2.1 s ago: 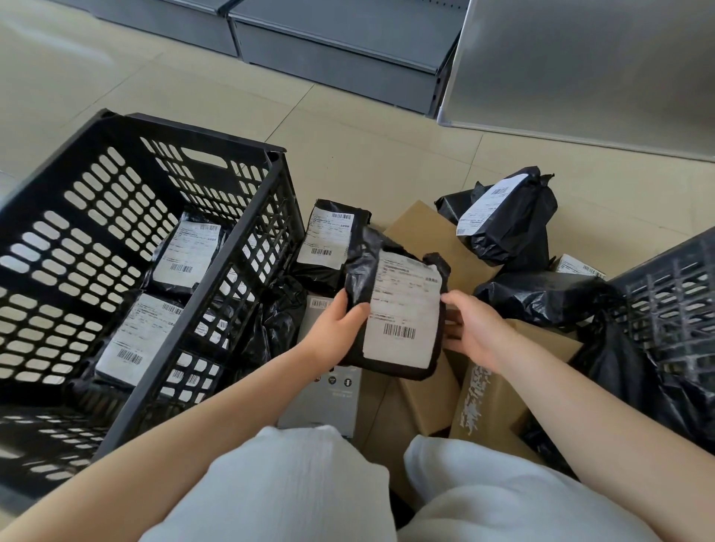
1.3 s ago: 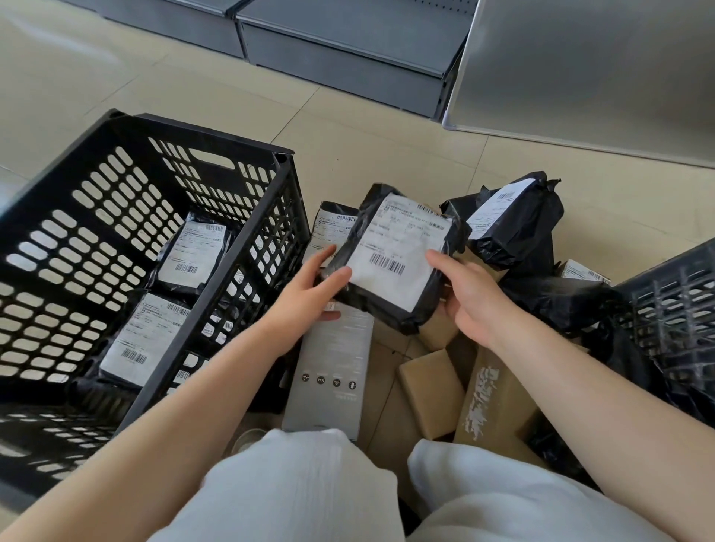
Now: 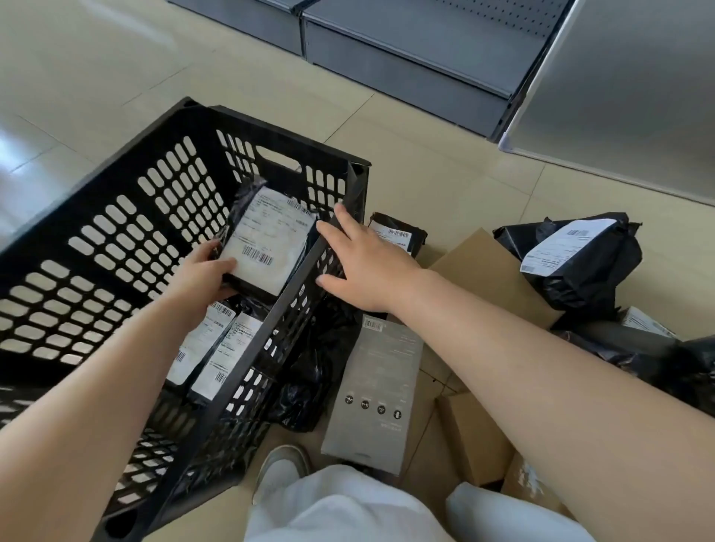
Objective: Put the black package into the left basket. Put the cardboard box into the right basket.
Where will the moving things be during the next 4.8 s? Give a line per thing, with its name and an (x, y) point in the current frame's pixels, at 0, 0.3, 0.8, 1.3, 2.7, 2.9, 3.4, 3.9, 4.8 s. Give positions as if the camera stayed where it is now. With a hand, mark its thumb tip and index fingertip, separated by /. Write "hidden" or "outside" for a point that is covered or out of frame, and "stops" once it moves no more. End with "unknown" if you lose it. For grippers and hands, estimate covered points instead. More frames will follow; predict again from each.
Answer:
black package with white label: (266, 240) (279, 256) (290, 255) (288, 251) (283, 256) stops
square cardboard box with red sticker: (486, 285) (486, 285) (486, 285) (486, 285) (498, 307) (493, 305) (487, 304) (482, 306) (484, 331)
left hand: (234, 263)/(225, 244) (251, 276)/(243, 262) (272, 276)/(260, 265) (261, 264)/(245, 252) (425, 281)/(414, 263) (424, 294)/(410, 276) (431, 318)/(414, 292) (416, 307)/(404, 286) (423, 265)/(420, 262)
right hand: (319, 275)/(321, 218) (322, 285)/(320, 216) (317, 292)/(323, 216) (319, 281)/(320, 212) (511, 334)/(519, 328) (511, 346)/(518, 342) (506, 357)/(512, 357) (514, 350)/(509, 353) (549, 312)/(535, 340)

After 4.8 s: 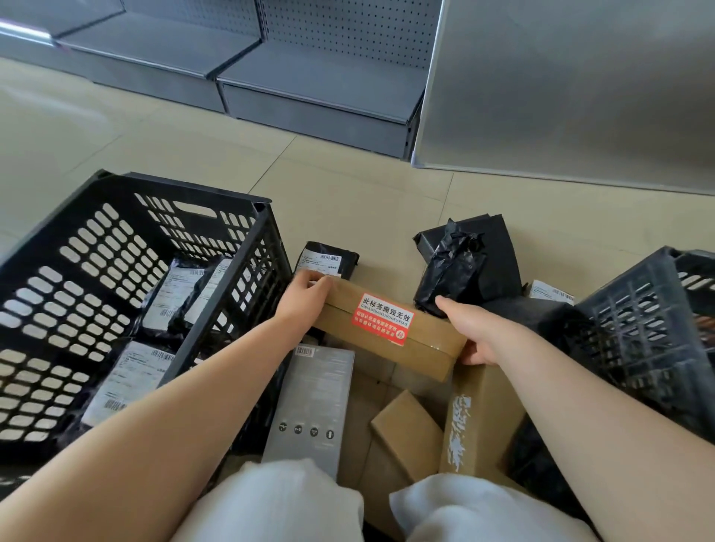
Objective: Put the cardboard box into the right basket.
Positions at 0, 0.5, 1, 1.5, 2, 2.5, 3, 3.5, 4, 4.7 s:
square cardboard box with red sticker: (385, 324) (384, 316) (387, 286) (385, 298) (391, 280) (387, 261) (422, 260) (476, 252) (557, 246) outside
black plastic basket: (659, 358) (659, 358) (659, 358) (659, 358) (659, 358) (659, 358) (706, 418) outside outside outside
left hand: (326, 278)/(327, 276) (313, 284)/(312, 278) (317, 272)/(316, 245) (333, 263)/(327, 237) (312, 294)/(289, 287) (327, 283)/(332, 293) (351, 260)/(352, 277) (400, 244)/(395, 266) (468, 226)/(461, 257) (575, 254)/(533, 256)
right hand: (436, 297)/(437, 324) (458, 276)/(459, 293) (427, 275)/(473, 233) (429, 320)/(468, 260) (434, 303)/(478, 289) (447, 290)/(453, 300) (656, 331)/outside (669, 401)/(673, 374) (684, 345)/(677, 305) outside

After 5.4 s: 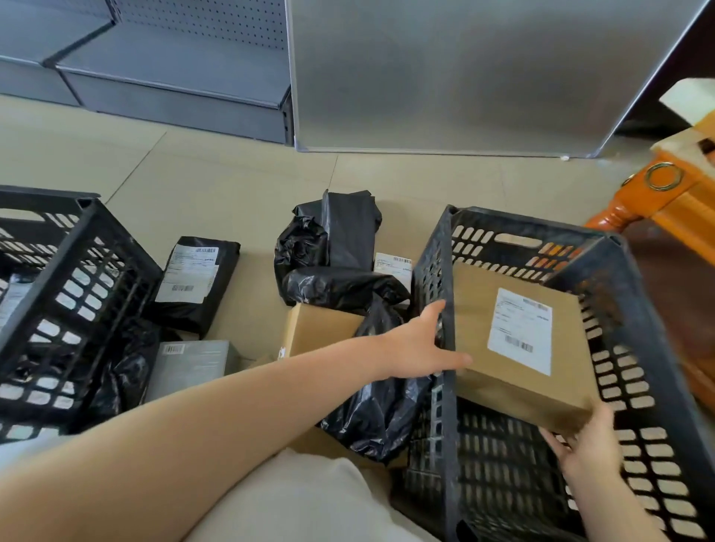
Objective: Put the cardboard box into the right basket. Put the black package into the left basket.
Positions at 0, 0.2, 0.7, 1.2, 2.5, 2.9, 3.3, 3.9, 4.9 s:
square cardboard box with red sticker: (522, 341) (509, 347) (493, 335) (495, 332) stops
black package with long white label: (341, 288) (341, 288) (341, 288) (341, 288) (341, 288) (305, 275) (301, 277) (290, 237) (263, 228)
left hand: (472, 357)/(441, 298) (474, 368)/(466, 304) (452, 357)/(460, 307) (449, 353)/(462, 309) (265, 270)/(282, 242) (244, 286)/(254, 261) (241, 293)/(253, 268) (269, 270)/(259, 244) (236, 227)/(244, 230)
right hand: (590, 393)/(579, 397) (567, 386)/(565, 390) (502, 363)/(505, 367) (477, 370)/(469, 368) (429, 242)/(448, 225) (302, 293)/(330, 260) (330, 278)/(330, 278) (368, 224)/(362, 237) (323, 295)/(325, 278)

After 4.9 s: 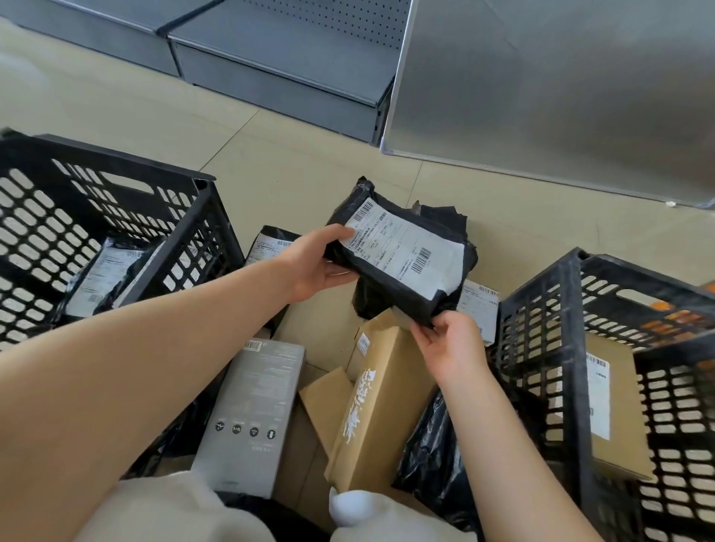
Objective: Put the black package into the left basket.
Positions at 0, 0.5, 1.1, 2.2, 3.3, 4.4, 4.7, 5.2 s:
black package with long white label: (402, 250) (355, 290) (347, 280) (93, 212) (72, 265) (119, 268) (116, 268) (110, 266)
left hand: (353, 238)/(356, 240) (340, 226)/(350, 244) (325, 265)/(330, 280) (49, 229)/(75, 226) (27, 268)/(31, 261) (106, 285)/(69, 275) (104, 276)/(60, 269) (87, 229)/(65, 225)
right hand: (429, 326)/(428, 305) (395, 291)/(395, 291) (380, 283)/(375, 286) (148, 229)/(142, 236) (171, 268)/(143, 263) (172, 273)/(142, 266) (157, 272)/(139, 265) (163, 262)/(171, 240)

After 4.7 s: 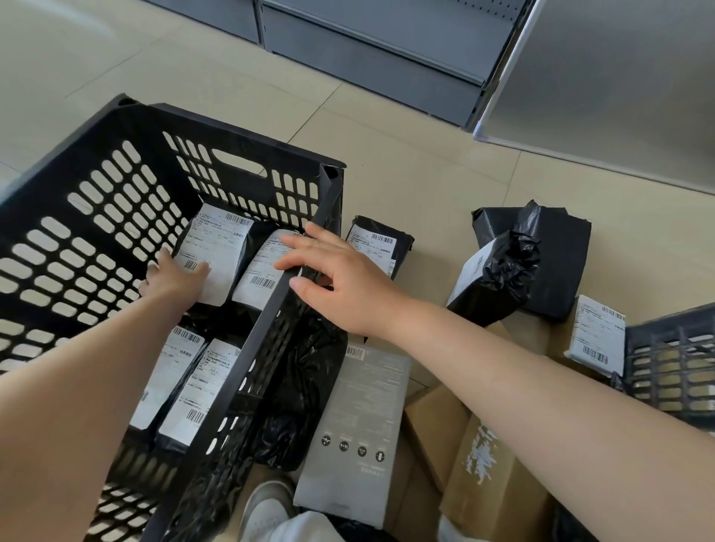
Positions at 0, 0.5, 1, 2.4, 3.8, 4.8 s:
crumpled black package: (496, 276) (496, 276) (516, 277) (472, 284) (468, 282) (594, 346)
flat black package: (557, 264) (557, 264) (557, 264) (545, 267) (553, 314) (553, 314)
boxy black package with white label: (493, 224) (493, 224) (493, 224) (493, 224) (517, 235) (513, 248)
left hand: (205, 263)/(161, 251) (206, 215)/(177, 208) (378, 170)/(342, 128) (443, 300)/(435, 294) (413, 256)/(407, 245) (447, 298)/(420, 268)
right hand: (298, 277)/(276, 266) (317, 270)/(315, 240) (478, 280)/(500, 271) (521, 235)/(545, 210) (519, 241)/(520, 246) (592, 231)/(595, 224)

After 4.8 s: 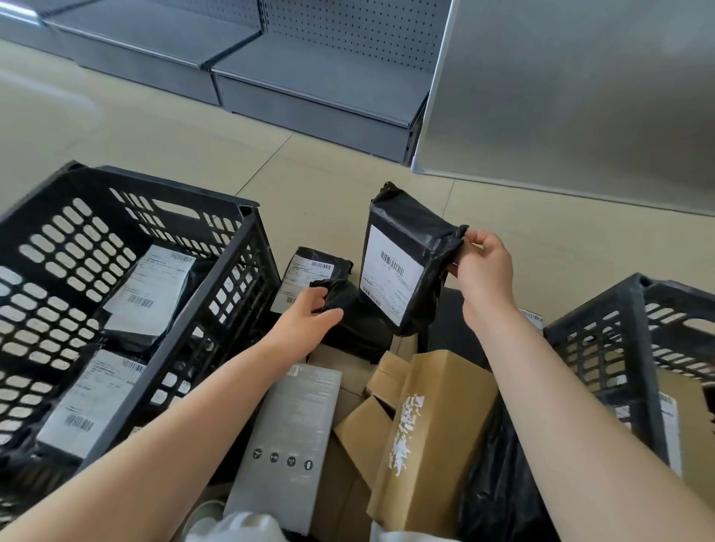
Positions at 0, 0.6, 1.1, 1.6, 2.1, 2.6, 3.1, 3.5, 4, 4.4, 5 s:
crumpled black package: (357, 318) (230, 353) stops
boxy black package with white label: (404, 262) (354, 261) (344, 307) (335, 318) (359, 306) (284, 242) (134, 256) (90, 345) (102, 428) (113, 431) (130, 420)
left hand: (342, 307)/(327, 285) (318, 295)/(330, 312) (300, 297)/(300, 299) (298, 282)/(301, 284) (318, 315)/(314, 307) (248, 286)/(242, 262) (75, 313)/(75, 286) (35, 383)/(34, 354) (42, 485)/(64, 431) (88, 446)/(88, 413) (101, 436)/(111, 407)
right hand: (456, 242)/(457, 236) (416, 289)/(426, 287) (425, 314)/(416, 305) (360, 342)/(368, 327) (369, 334)/(367, 334) (291, 273)/(290, 287) (158, 262)/(215, 251) (130, 331)/(149, 288) (161, 346)/(173, 303) stops

